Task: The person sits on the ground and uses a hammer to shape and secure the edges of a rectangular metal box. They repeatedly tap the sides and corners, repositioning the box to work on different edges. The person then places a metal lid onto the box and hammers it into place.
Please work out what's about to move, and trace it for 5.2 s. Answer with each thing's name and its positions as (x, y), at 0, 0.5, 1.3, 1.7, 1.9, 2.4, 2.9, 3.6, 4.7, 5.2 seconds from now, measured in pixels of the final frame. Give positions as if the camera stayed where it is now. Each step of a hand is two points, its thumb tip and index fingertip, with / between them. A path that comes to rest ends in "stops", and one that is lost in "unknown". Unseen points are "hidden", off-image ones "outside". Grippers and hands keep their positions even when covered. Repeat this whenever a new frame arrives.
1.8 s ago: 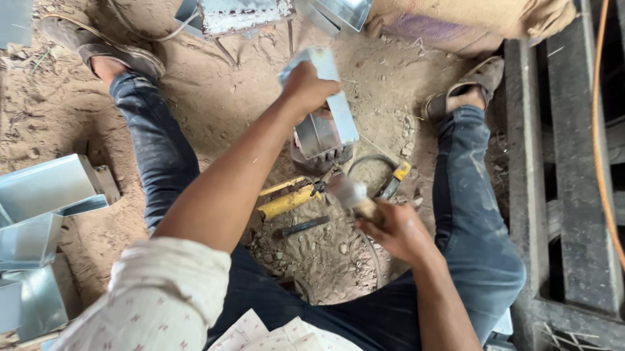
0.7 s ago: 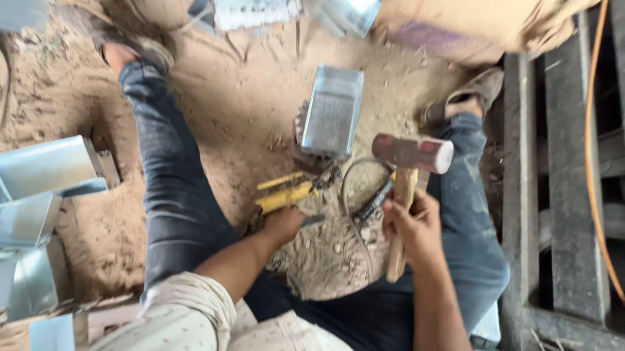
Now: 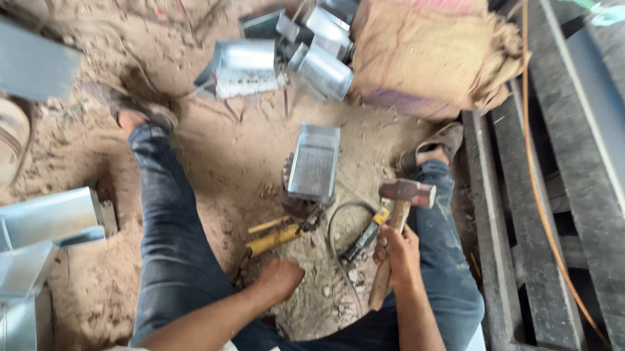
wooden-handled hammer with red head: (397, 224) (399, 228) (391, 231) (391, 232) (388, 232) (388, 233) (386, 232) (388, 233) (379, 223) (487, 229)
dark steel chisel: (303, 272) (310, 277) (312, 138) (313, 146) (313, 146) (313, 148) (314, 148) (315, 149) (317, 150) (321, 150)
left hand: (288, 280)/(291, 279) (309, 279)/(314, 276) (322, 147)/(320, 134) (321, 155)/(320, 143) (322, 155)/(321, 143) (322, 157)/(321, 144) (323, 157)/(322, 144) (324, 159)/(323, 145) (325, 158)/(324, 142) (330, 162)/(327, 149)
right hand: (385, 227)/(385, 227) (386, 230)/(388, 231) (381, 234)/(381, 235) (381, 236)/(382, 237) (378, 238)/(379, 239) (378, 238)/(380, 238) (377, 239)/(378, 239) (377, 241)/(378, 241) (366, 225)/(367, 230) (466, 238)/(445, 226)

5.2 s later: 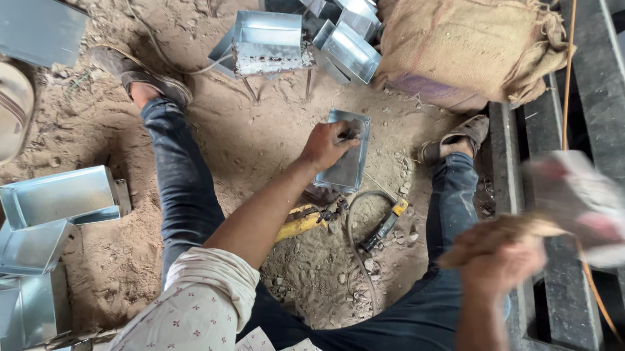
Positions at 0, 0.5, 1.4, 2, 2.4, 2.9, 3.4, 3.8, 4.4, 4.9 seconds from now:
rectangular sheet-metal box: (344, 153) (344, 153) (344, 153) (336, 127) (338, 116) (346, 142) (341, 161) (347, 132) (343, 145) (344, 147)
wooden-handled hammer with red head: (542, 224) (483, 224) (418, 224) (394, 219) (407, 211) (411, 217) (404, 217) (403, 218) (408, 215) (409, 214)
dark steel chisel: (351, 132) (352, 137) (298, 106) (302, 135) (326, 206) (372, 258) (361, 266) (314, 174) (313, 149) (334, 123)
left hand: (358, 145)/(355, 130) (357, 153)/(357, 136) (329, 113)/(317, 108) (306, 148)/(304, 129) (323, 157)/(330, 147) (350, 180)/(349, 199) (351, 188)/(361, 199) (321, 162)/(327, 155) (320, 157)/(309, 145) (342, 114)/(341, 97)
right hand: (519, 232)/(490, 218) (418, 164)/(426, 180) (406, 229)/(402, 237) (392, 228)/(393, 243) (400, 217)/(395, 229) (403, 218)/(398, 225) (395, 219)/(393, 227) (394, 220)/(392, 229) (399, 220)/(398, 227) (400, 221)/(398, 227)

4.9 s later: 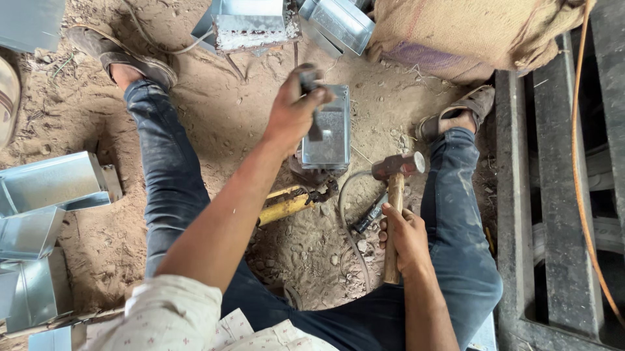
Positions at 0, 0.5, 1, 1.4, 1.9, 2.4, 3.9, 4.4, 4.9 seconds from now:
wooden-handled hammer with red head: (395, 200) (397, 202) (397, 202) (397, 203) (396, 204) (396, 204) hidden (509, 95) (416, 167)
dark steel chisel: (311, 102) (329, 99) (330, 103) (330, 102) (331, 103) (330, 103) (333, 108) (324, 113) (329, 101)
left hand: (320, 93)/(319, 74) (341, 106)/(338, 88) (340, 115)/(339, 99) (339, 116)/(336, 99) (340, 115)/(335, 100) (340, 116)/(335, 100) (342, 124)/(334, 110) (344, 127)/(336, 110) (337, 114)/(335, 101)
right hand: (385, 207)/(384, 214) (387, 208)/(386, 214) (387, 208)/(385, 213) (386, 209)/(385, 213) (386, 209)/(384, 214) (386, 209)/(384, 214) (475, 156)/(472, 166) (388, 124)/(399, 137) (398, 188)/(399, 196)

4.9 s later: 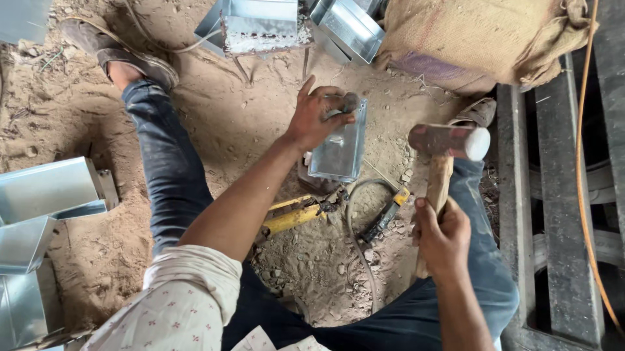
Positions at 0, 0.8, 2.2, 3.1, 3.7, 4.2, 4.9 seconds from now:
wooden-handled hammer with red head: (439, 180) hidden (429, 171) (332, 273) (332, 261) (503, 194) (434, 159)
dark steel chisel: (345, 110) (347, 118) (338, 99) (298, 157) (342, 102) (345, 118) (344, 118)
left hand: (353, 124)/(350, 110) (354, 131)/(349, 120) (348, 110)/(351, 102) (311, 165)/(303, 158) (353, 111)/(351, 92) (352, 129)/(353, 112) (353, 127)/(351, 111)
right hand: (421, 201)/(421, 209) (468, 133)/(466, 149) (417, 199)/(414, 213) (356, 277)/(359, 271) (356, 270)/(360, 267) (511, 244)/(509, 238) (444, 193)/(428, 202)

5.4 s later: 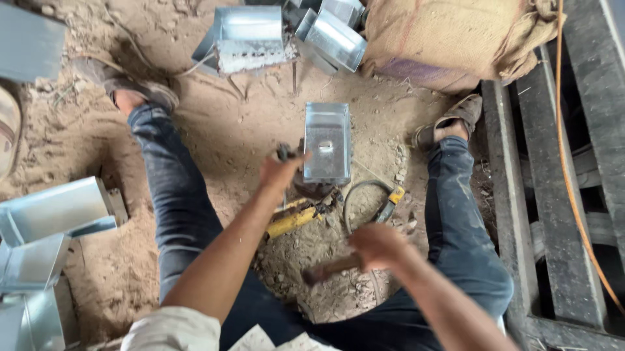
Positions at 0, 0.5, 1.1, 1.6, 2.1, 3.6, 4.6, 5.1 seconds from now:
rectangular sheet-metal box: (327, 142) (331, 154) (369, 177) (381, 182) (332, 200) (335, 147) (334, 149) (326, 149)
wooden-handled hammer with red head: (334, 267) (339, 267) (339, 267) (339, 267) (339, 267) (345, 158) (386, 149) (361, 143)
dark steel chisel: (285, 161) (301, 183) (288, 214) (258, 219) (250, 206) stops
left hand: (309, 157)/(295, 160) (315, 175)/(313, 176) (311, 215)/(304, 215) (251, 192)/(252, 197) (303, 179)/(306, 154) (305, 154)/(299, 136) (298, 155)/(295, 134) (297, 153)/(294, 135)
right hand: (361, 265)/(359, 258) (365, 192)/(354, 202) (398, 206)/(357, 184) (432, 197)/(364, 186) (381, 187)/(352, 193) (349, 182)/(346, 203) (387, 167)/(380, 188) (365, 166)/(356, 189)

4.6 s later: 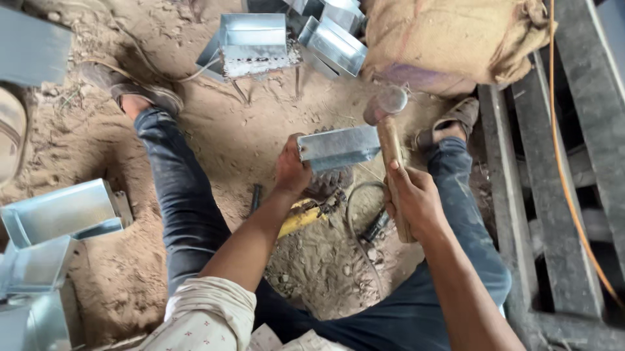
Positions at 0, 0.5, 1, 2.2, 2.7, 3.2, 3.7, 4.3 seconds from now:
rectangular sheet-metal box: (338, 148) (330, 148) (321, 140) (331, 197) (339, 195) (345, 198) (351, 188) (353, 189)
wooden-handled hammer with red head: (391, 146) (369, 139) (391, 191) (360, 272) stops
left hand: (302, 155)/(300, 134) (302, 153)/(299, 135) (286, 143)/(280, 131) (302, 186)/(296, 180) (282, 174)/(300, 173) (287, 179)/(300, 176) (292, 189)/(307, 188) (296, 189)/(311, 191)
right hand: (391, 164)/(385, 184) (372, 162)/(363, 185) (394, 215)/(400, 226) (378, 210)/(371, 182) (388, 203)/(372, 180) (390, 203)/(374, 181) (398, 199)/(382, 176) (399, 197)/(383, 177)

